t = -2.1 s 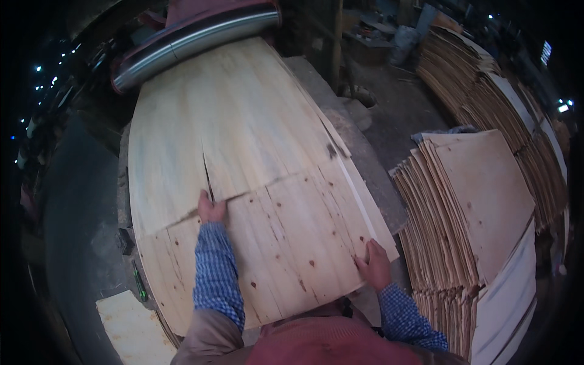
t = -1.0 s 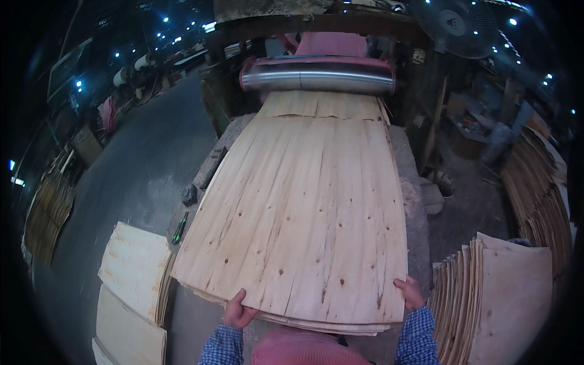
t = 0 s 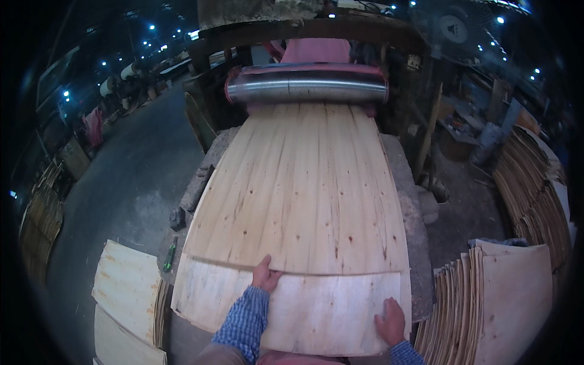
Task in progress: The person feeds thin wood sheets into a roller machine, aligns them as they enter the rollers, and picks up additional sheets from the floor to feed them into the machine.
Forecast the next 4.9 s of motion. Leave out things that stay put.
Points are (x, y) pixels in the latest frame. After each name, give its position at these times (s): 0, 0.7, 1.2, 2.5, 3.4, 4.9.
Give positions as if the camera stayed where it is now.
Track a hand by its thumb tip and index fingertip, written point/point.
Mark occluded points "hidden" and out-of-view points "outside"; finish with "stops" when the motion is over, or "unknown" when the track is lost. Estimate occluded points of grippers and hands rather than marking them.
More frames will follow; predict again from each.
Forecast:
knotty veneer sheet with dark streaks: (303, 182) (320, 149) (320, 149) hidden hidden hidden
whitish veneer sheet with grey patches: (301, 310) (309, 259) (306, 247) (312, 175) (324, 127) hidden
wide split veneer piece: hidden hidden hidden (333, 291) (334, 254) (302, 171)
left hand: (266, 256)/(274, 254) (252, 311)/(264, 312) (234, 326)/(247, 316) (274, 221)/(280, 223) (238, 336)/(257, 329) (254, 236)/(256, 236)
right hand: (379, 316)/(390, 300) (396, 313)/(398, 307) (412, 302)/(407, 285) (374, 330)/(391, 319) (405, 303)/(399, 295) (283, 314)/(282, 309)

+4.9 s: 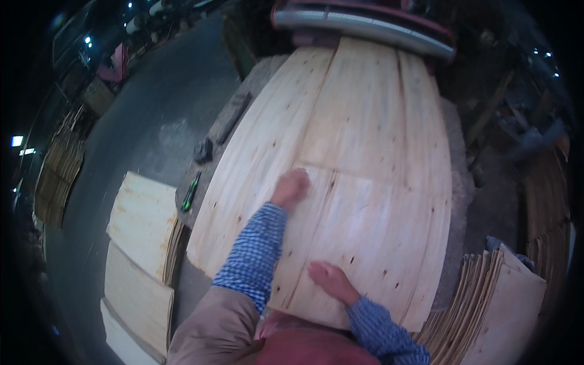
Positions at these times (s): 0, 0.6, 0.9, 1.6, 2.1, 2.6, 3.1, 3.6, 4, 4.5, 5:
wide split veneer piece: (370, 114) (396, 69) (396, 69) hidden hidden hidden hidden hidden hidden hidden hidden
narrow pale veneer piece: (255, 146) (261, 156) (302, 175) (375, 176) (379, 102) (488, 99) (488, 99) (488, 99) hidden hidden hidden
veneer sheet with long splits: (365, 246) (365, 246) (365, 246) (365, 246) (365, 246) (365, 246) (367, 196) (366, 188) (366, 192) (365, 191) (363, 138)
left hand: (297, 177)/(299, 178) (190, 261)/(196, 260) (240, 276)/(253, 272) (275, 280)/(276, 271) (302, 171)/(298, 169) (279, 239)/(284, 242) (257, 283)/(260, 290) (252, 280)/(260, 289) (247, 274)/(260, 271) (281, 310)/(277, 296) (288, 225)/(300, 221)
right hand: (311, 275)/(311, 267) (258, 234)/(259, 231) (342, 251)/(335, 240) (372, 257)/(372, 248) (391, 310)/(408, 301) (412, 300)/(429, 294) (388, 295)/(396, 296) (389, 292)/(399, 288) (383, 292)/(386, 293) (424, 297)/(426, 298) (432, 248)/(432, 242)

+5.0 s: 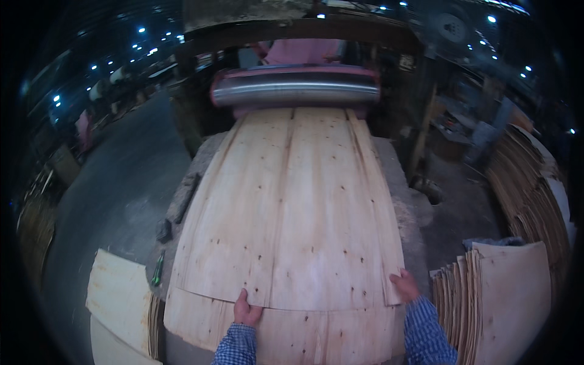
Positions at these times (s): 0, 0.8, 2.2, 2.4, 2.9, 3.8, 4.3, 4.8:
veneer sheet with long splits: (292, 201) (298, 153) hidden hidden hidden hidden hidden hidden
narrow veneer strip: (360, 333) (360, 333) (360, 333) (354, 232) (352, 173) (339, 124) (339, 124) hidden
wide veneer piece with dark knots: (274, 336) (274, 336) (274, 336) (274, 336) (246, 233) (276, 255) (269, 228) (274, 186)
left hand: (245, 289)/(255, 284) (248, 258)/(253, 257) (241, 347)/(252, 353) (245, 351)/(255, 355) (248, 352)/(261, 354) (220, 360)/(233, 355) (214, 317)/(226, 311) (230, 261)/(222, 251)
right hand: (390, 277)/(389, 272) (381, 305)/(393, 292) (376, 324)/(375, 314) (380, 325)/(382, 317) (389, 233)/(387, 234) (364, 341)/(361, 334) (351, 307)/(350, 301) (372, 335)/(384, 323)

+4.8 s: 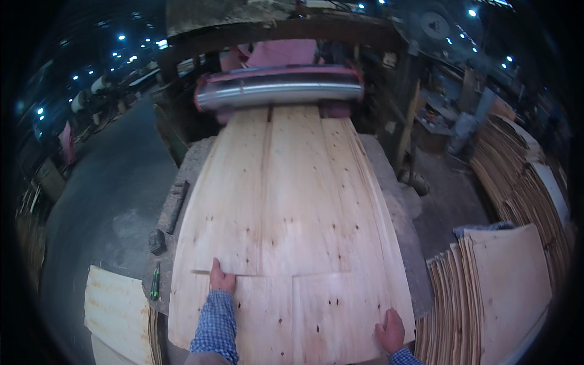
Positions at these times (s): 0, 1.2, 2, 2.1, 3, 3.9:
wide veneer piece with dark knots: (272, 187) (300, 128) hidden hidden hidden hidden
narrow veneer strip: (347, 310) (357, 251) (343, 237) (345, 229) (322, 164) (322, 164)
wide veneer piece with long crack: (246, 315) (246, 315) (246, 315) (246, 315) (237, 252) (271, 250)
left hand: (230, 267)/(221, 258) (250, 352)/(262, 355) (270, 358)/outside (257, 359)/outside (255, 362)/outside (234, 360)/(233, 352)
right hand: (379, 326)/(390, 313) (392, 316)/(389, 305) (385, 328)/(384, 321) (381, 319)/(380, 313) (324, 303)/(317, 304) (344, 330)/(339, 324)

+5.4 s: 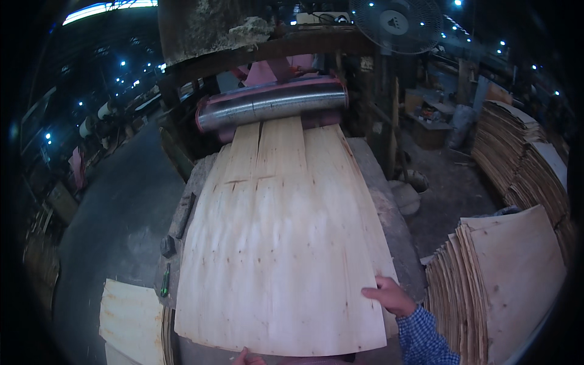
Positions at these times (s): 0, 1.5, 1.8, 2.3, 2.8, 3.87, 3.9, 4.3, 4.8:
pale wavy veneer sheet: (278, 251) (278, 186) (280, 137) (280, 137) (280, 137) hidden hidden hidden hidden
veneer sheet with brown knots and splits: hidden (297, 300) (297, 275) (295, 249) (287, 239) (284, 173) stops
streaked veneer sheet with end cracks: hidden hidden hidden hidden hidden (299, 272) (299, 269) (286, 266) (289, 251)
left hand: (243, 352)/(254, 357) (246, 243)/(253, 245) (257, 294)/(264, 296) (219, 334)/(234, 322) (246, 348)/(254, 344) (258, 254)/(264, 255) (260, 259)/(265, 260) (252, 356)/(270, 360) (235, 339)/(247, 333)
right hand: (365, 292)/(360, 285) (376, 324)/(386, 314) (388, 307)/(390, 305) (395, 296)/(388, 289) (401, 296)/(394, 284) (379, 313)/(383, 309) (379, 311)/(383, 308) (361, 296)/(356, 286) (373, 303)/(369, 296)

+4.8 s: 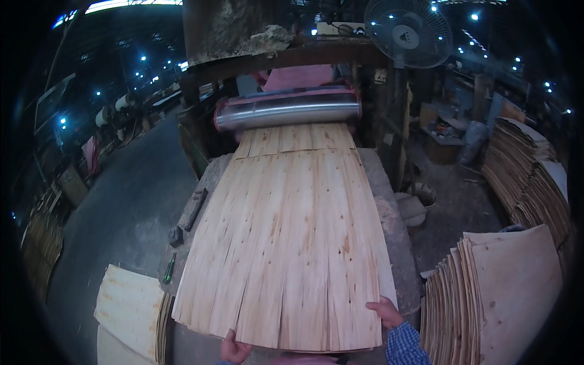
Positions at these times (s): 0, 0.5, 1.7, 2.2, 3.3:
streaked veneer sheet with end cracks: (287, 237) (288, 213) (278, 145) (278, 145) hidden
veneer sheet with reddish knots: hidden (292, 339) (280, 258) (289, 240) (286, 235)
left hand: (229, 329)/(242, 325) (238, 309)/(252, 304) (242, 343)/(260, 349) (232, 326)/(243, 322) (248, 330)/(262, 338)
right hand: (366, 306)/(364, 299) (375, 280)/(378, 274) (360, 285)/(355, 279) (375, 300)/(372, 293) (381, 305)/(381, 308)

